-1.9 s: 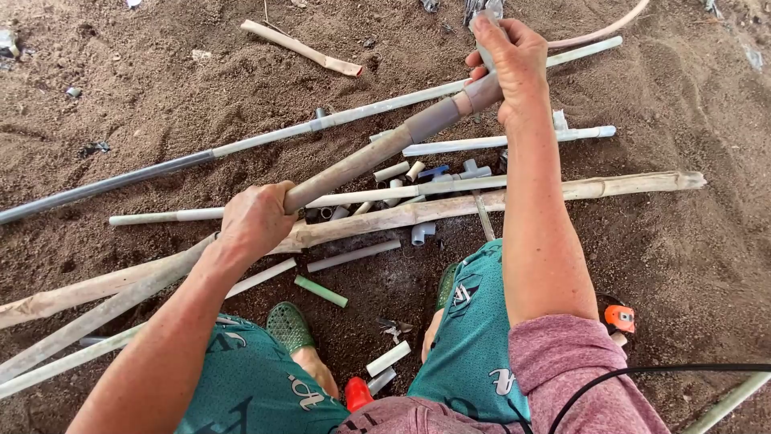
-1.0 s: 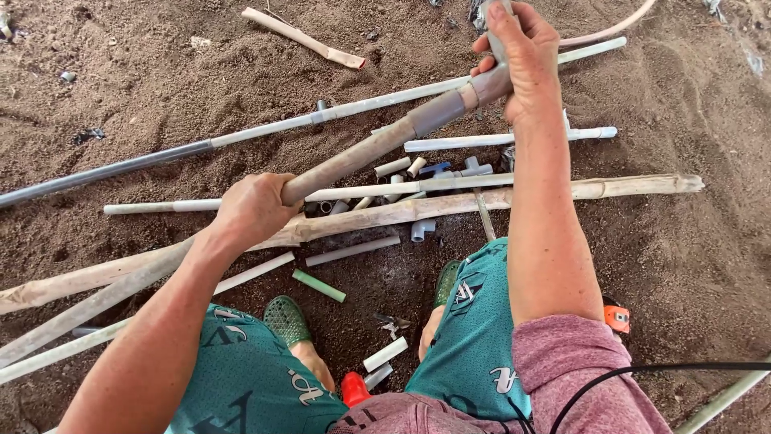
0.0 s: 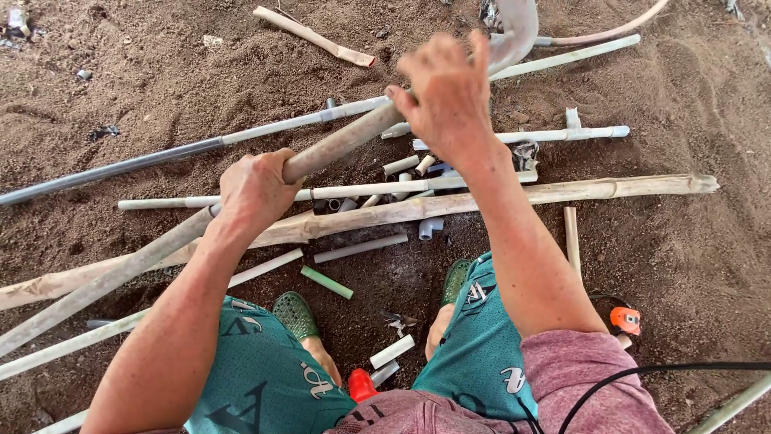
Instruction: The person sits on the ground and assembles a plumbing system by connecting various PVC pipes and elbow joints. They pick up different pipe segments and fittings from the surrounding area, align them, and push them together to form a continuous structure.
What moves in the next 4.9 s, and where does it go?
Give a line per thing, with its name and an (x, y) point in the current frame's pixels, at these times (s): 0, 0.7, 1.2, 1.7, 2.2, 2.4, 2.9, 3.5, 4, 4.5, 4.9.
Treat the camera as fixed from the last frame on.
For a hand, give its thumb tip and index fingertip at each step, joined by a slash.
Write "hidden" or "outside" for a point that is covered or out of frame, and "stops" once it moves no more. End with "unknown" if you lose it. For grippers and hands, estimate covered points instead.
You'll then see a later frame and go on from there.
long gray PVC pipe with elbow end: (219, 209) (227, 211) (219, 204) (220, 201) (209, 220) (207, 217) (232, 206) (252, 228) (250, 227) (234, 227) (248, 223)
left hand: (303, 173)/(293, 173) (313, 188)/(309, 181) (304, 171)/(298, 166) (312, 170)/(308, 155) (393, 122)/(379, 131) (393, 117)/(378, 125) (405, 125)/(388, 115) (422, 158)/(398, 156) (423, 155)/(401, 149) (425, 148)/(402, 143) (434, 143)/(416, 131)
right hand: (392, 84)/(401, 67) (424, 124)/(418, 90) (470, 54)/(480, 56) (458, 49)/(452, 60) (436, 58)/(430, 55) (432, 55)/(427, 50) (459, 70)/(456, 67) (483, 61)/(471, 66) (492, 59)/(477, 65) (446, 73)/(435, 70) (456, 74)/(446, 76)

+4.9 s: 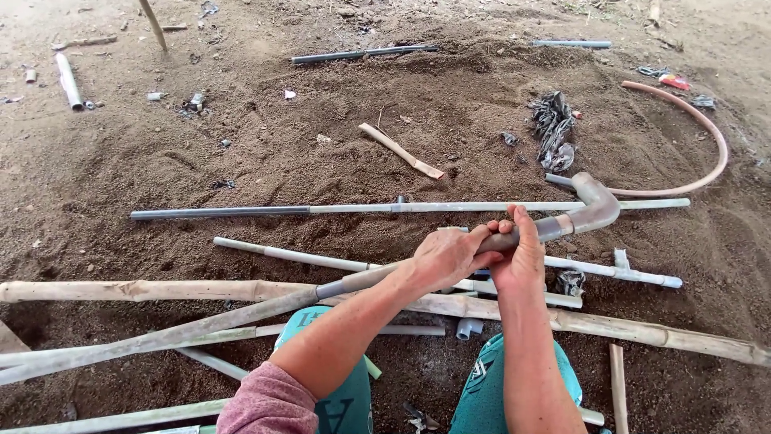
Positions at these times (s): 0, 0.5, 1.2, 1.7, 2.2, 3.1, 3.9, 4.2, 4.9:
left hand: (500, 258)/(484, 246) (488, 265)/(472, 252) (489, 264)/(469, 257) (491, 264)/(472, 254) (494, 266)/(471, 264) (489, 256)/(469, 265) (485, 249)/(462, 259) (483, 259)/(462, 266) (484, 251)/(464, 260)
right hand: (522, 210)/(513, 210) (530, 207)/(518, 208) (533, 208)/(519, 206) (539, 206)/(524, 205) (540, 205)/(530, 202) (539, 205)/(525, 205) (524, 204)/(506, 199) (517, 206)/(502, 203) (537, 203)/(516, 197)

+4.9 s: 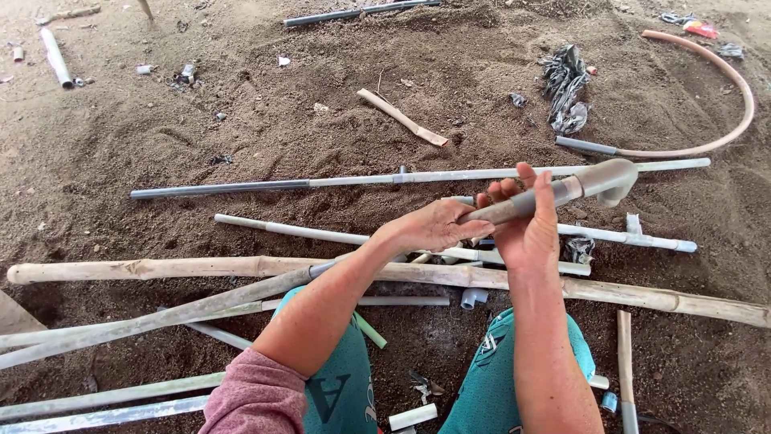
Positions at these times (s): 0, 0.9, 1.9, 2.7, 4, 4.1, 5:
left hand: (491, 225)/(470, 235) (492, 239)/(471, 237) (492, 237)/(470, 241) (483, 222)/(467, 234) (466, 248)/(450, 240) (462, 251)/(453, 245) (455, 232)/(453, 226)
right hand: (549, 173)/(525, 167) (543, 175)/(535, 173) (525, 178)/(514, 180) (538, 174)/(516, 164) (535, 172)/(524, 168) (533, 173)/(525, 167) (544, 171)/(525, 171)

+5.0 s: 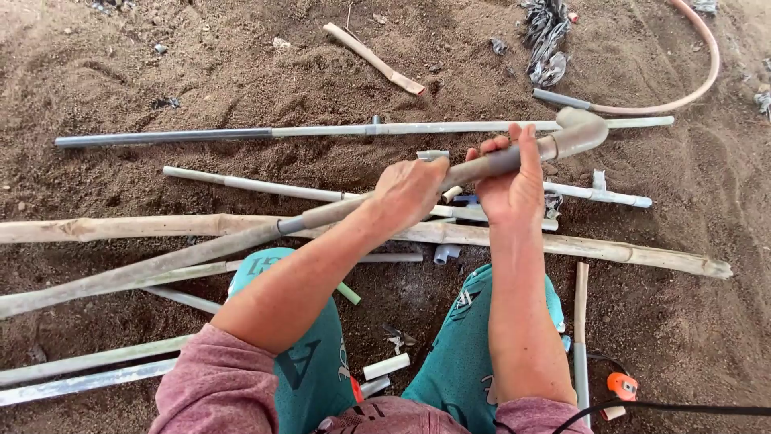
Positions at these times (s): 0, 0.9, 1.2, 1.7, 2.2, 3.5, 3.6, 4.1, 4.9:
left hand: (437, 192)/(436, 185) (442, 199)/(438, 187) (441, 195)/(439, 186) (447, 207)/(438, 198) (437, 189)/(442, 180) (439, 194)/(439, 187) (441, 196)/(439, 187) (444, 199)/(437, 189) (438, 196)/(437, 187)

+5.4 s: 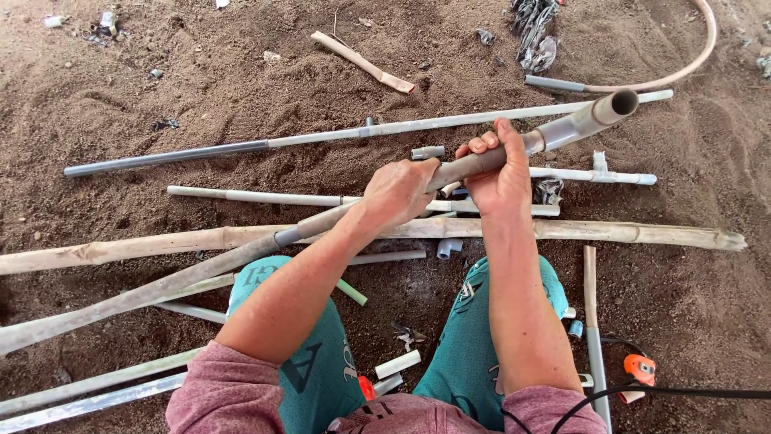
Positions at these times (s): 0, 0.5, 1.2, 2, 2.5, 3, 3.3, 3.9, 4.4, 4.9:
long gray PVC pipe with elbow end: (288, 236) (286, 230) (292, 238) (292, 232) (284, 196) (293, 203) (258, 223) (303, 201) (313, 193) (337, 191)
left hand: (429, 195)/(426, 185) (425, 189)/(426, 180) (430, 194)/(429, 186) (431, 196)/(419, 182) (381, 138)/(390, 127) (377, 183)/(362, 161) (293, 233)/(279, 209) (322, 211)/(305, 209) (334, 204)/(321, 191) (350, 208)/(335, 198)
right hand: (507, 121)/(502, 121) (520, 116)/(504, 118) (514, 119)/(509, 123) (521, 110)/(511, 110) (443, 140)/(437, 146) (436, 118)/(425, 131) (436, 116)/(422, 129) (419, 135)/(411, 120) (386, 166)/(386, 176) (391, 180)/(383, 150)

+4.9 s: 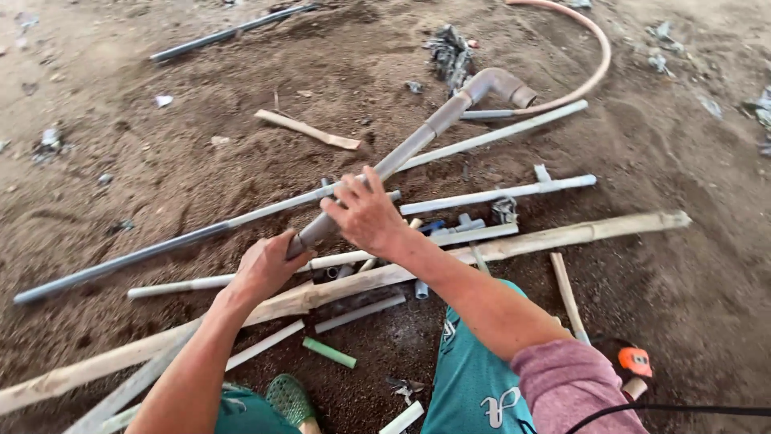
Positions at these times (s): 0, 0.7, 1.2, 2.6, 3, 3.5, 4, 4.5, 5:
long gray PVC pipe with elbow end: (293, 246) (305, 252) (307, 255) (301, 265) (296, 268) stops
left hand: (308, 259)/(293, 253) (313, 267)/(302, 259) (318, 263)/(309, 256) (311, 276)/(301, 272) (308, 274)/(300, 278) (305, 273)/(294, 274) (303, 273)/(296, 278) (301, 268)/(296, 267) (304, 275)/(296, 271)
right hand: (343, 224)/(327, 199) (344, 250)/(351, 230) (347, 258)/(352, 236) (345, 251)/(358, 228) (335, 256)/(353, 246) (335, 258)/(353, 251) (338, 262)/(355, 240) (335, 254)/(354, 249) (341, 256)/(358, 242)

